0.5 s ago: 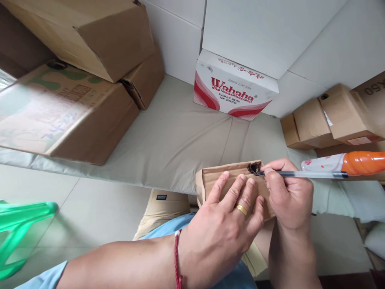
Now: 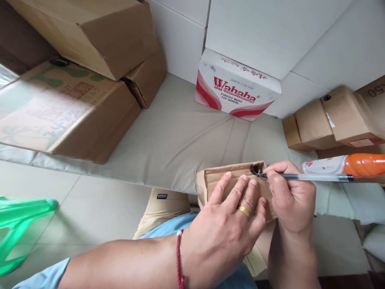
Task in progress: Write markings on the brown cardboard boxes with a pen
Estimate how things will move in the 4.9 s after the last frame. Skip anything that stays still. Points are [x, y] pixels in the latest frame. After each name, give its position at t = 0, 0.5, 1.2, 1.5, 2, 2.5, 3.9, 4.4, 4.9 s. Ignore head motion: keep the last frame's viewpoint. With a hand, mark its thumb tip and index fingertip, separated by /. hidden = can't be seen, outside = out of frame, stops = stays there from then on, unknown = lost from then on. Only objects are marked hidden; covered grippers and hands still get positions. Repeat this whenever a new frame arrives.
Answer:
clear pen with black grip: [307, 177] [314, 180] [313, 179] [313, 180] [316, 182] [314, 183] [303, 187] [329, 195] hidden
left hand: [258, 226]/[264, 200] [258, 225]/[264, 199] [259, 226]/[265, 200] [258, 225]/[264, 201] [257, 225]/[264, 201] [258, 225]/[264, 201] [256, 227]/[264, 201] [255, 224]/[263, 200] [247, 219]/[261, 200]
right hand: [270, 170]/[264, 177] [276, 169]/[269, 173] [277, 170]/[270, 174] [277, 171]/[270, 176] [277, 172]/[270, 176] [275, 171]/[268, 176] [262, 172]/[258, 169] [297, 170]/[298, 165] [264, 177]/[272, 176]

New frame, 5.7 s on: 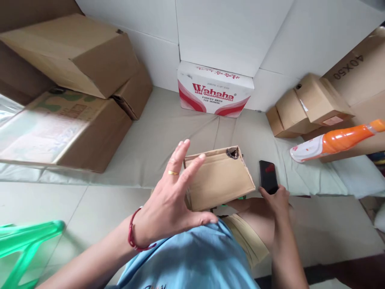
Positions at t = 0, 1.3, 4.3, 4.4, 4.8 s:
brown cardboard box with black corner mark: [218, 178] [210, 153] hidden [45, 103] [45, 103]
black smartphone: [268, 177] [245, 167] [269, 169] stops
left hand: [217, 219]/[207, 156] [195, 168]/[222, 152] unknown
right hand: [260, 187]/[272, 184] [233, 190]/[260, 165] [276, 156]/[299, 145] [287, 141]/[319, 125] [309, 105]/[317, 120]

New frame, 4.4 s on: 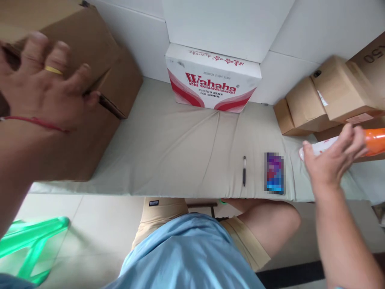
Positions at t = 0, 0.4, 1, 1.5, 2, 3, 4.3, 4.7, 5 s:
long narrow cardboard box with white label: [344, 90] [342, 88] [299, 100] [208, 158] [208, 158] [215, 159] [210, 166] [227, 171] [214, 172]
right hand: [298, 142]/[342, 125] [331, 98]/[338, 117] [296, 142]/[352, 106] [240, 190]/[234, 180] [233, 193]/[228, 194] [245, 176]/[247, 176] [249, 180]/[255, 172] [263, 205]/[265, 194] [257, 210]/[250, 205]

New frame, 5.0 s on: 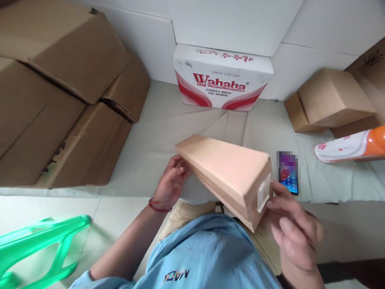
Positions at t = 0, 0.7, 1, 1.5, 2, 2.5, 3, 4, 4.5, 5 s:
clear pen with black grip: [257, 168] [257, 168] [257, 168] [257, 168] [257, 168] [257, 168] [255, 146] [235, 141] stops
long narrow cardboard box with white label: [229, 175] [240, 180] [236, 179] [235, 179] [202, 181] [225, 186] [226, 187] [222, 188] stops
left hand: [185, 169]/[185, 158] [182, 176]/[195, 170] [189, 182]/[186, 176] [190, 186]/[187, 175] [163, 157]/[172, 146] [218, 159]/[206, 132] [224, 160]/[212, 137] stops
right hand: [277, 215]/[268, 209] [286, 194]/[275, 183] [278, 207]/[283, 180] [279, 206]/[282, 183] [239, 219]/[247, 216] [254, 171]/[261, 175] [233, 140]/[236, 138] [219, 142]/[217, 147] [219, 139]/[217, 143] [224, 139]/[221, 143]

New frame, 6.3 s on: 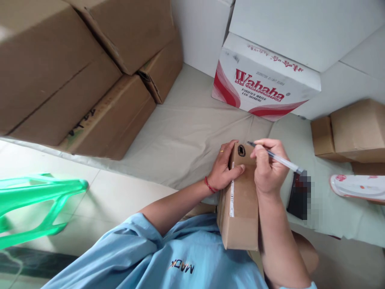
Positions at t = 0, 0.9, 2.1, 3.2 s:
clear pen with black grip: [276, 157] [270, 181] stops
black smartphone: [300, 196] [299, 192] [260, 188] [303, 197]
long narrow cardboard box with white label: [240, 197] [239, 197] [234, 205] [238, 190]
left hand: [245, 169]/[240, 142] [243, 166]/[238, 143] [244, 162]/[240, 146] [215, 192]/[214, 184]
right hand: [259, 147]/[254, 145] [285, 195]/[306, 202] [236, 200]/[270, 180] [288, 198]/[307, 200]

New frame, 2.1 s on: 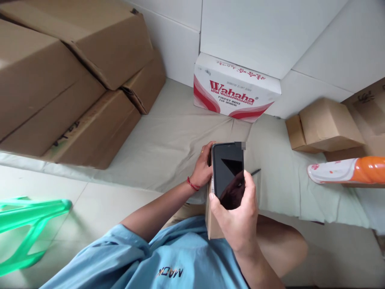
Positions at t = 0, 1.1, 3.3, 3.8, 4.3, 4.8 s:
black smartphone: [229, 175] [285, 188] [281, 183] stops
long narrow cardboard box with white label: [218, 201] [222, 186] hidden hidden hidden hidden
wide taped cardboard box: [330, 125] [330, 125] [330, 125] [328, 123] [322, 125] [291, 191]
left hand: [223, 158]/[220, 145] [200, 190]/[200, 183] [177, 166]/[178, 163] [178, 167]/[178, 163] [178, 166]/[178, 163] [203, 178]/[206, 177]
right hand: [214, 191]/[243, 170] [272, 191]/[291, 191] [326, 151]/[355, 144] [344, 113]/[323, 127] [340, 131]/[327, 141] [299, 226]/[271, 210]

